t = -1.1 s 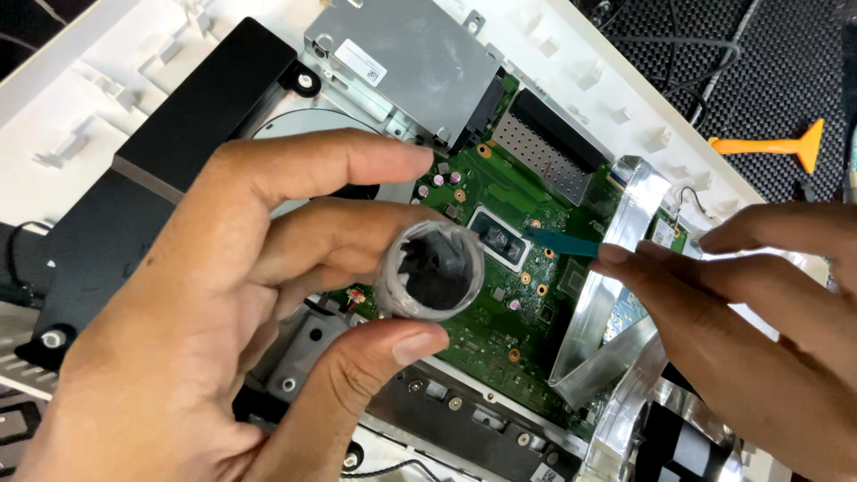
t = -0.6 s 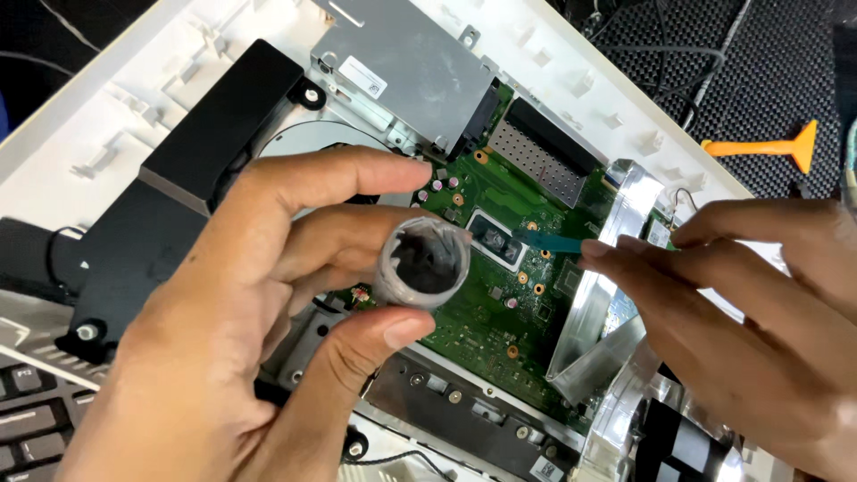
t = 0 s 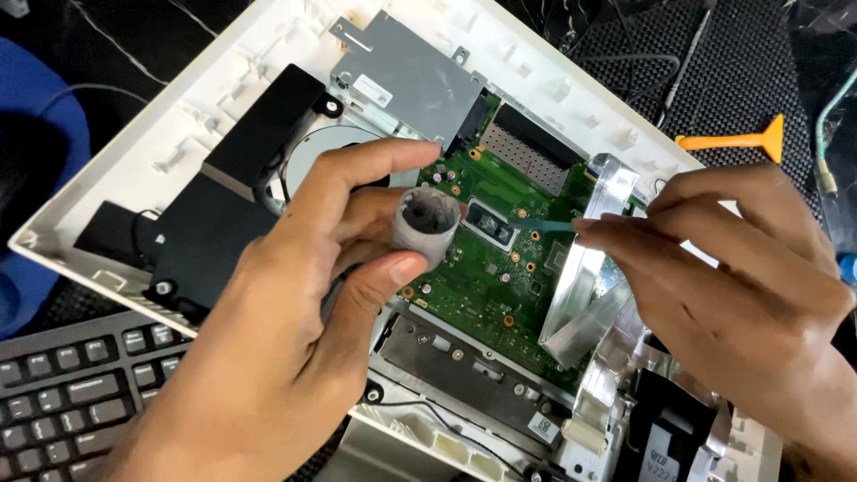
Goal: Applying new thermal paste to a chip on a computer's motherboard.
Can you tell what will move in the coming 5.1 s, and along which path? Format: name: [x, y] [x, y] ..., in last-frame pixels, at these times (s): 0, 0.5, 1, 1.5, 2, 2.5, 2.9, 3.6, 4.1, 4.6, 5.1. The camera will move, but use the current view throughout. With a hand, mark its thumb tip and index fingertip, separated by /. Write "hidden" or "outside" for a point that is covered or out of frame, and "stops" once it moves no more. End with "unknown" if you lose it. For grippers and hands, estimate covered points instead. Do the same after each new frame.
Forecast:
small grey thermal paste jar: [426, 225] outside hidden hidden hidden hidden hidden hidden hidden outside outside
teal plastic spatula: [556, 226] [695, 413] outside outside outside outside outside outside outside outside outside
left hand: [407, 251]/[432, 151] outside/[471, 347] unknown
right hand: [609, 223]/[585, 227] [750, 429]/[757, 416] unknown

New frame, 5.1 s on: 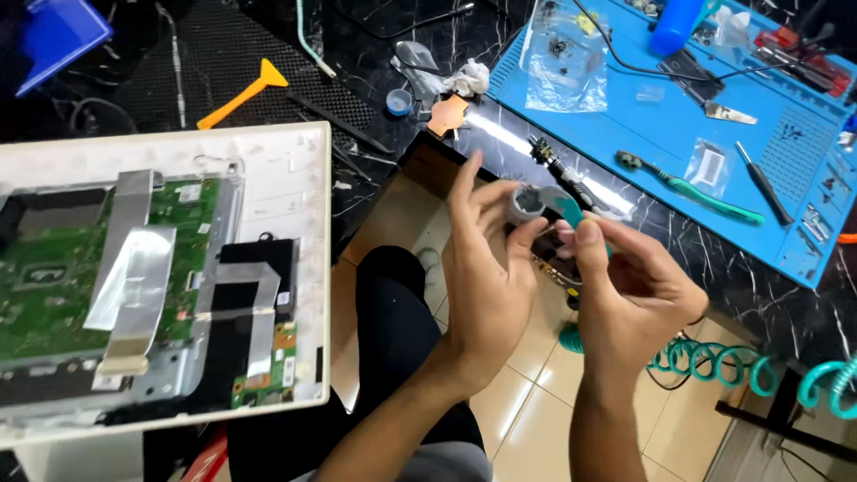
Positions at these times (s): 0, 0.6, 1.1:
small grey thermal paste jar: [526, 205] [520, 138] [520, 138]
teal plastic spatula: [569, 210] [543, 135] [549, 132]
left hand: [531, 223]/[478, 161] [509, 148]/[489, 93] [490, 83]/[480, 71]
right hand: [584, 223]/[586, 218] [550, 138]/[553, 134] [556, 138]/[559, 134]

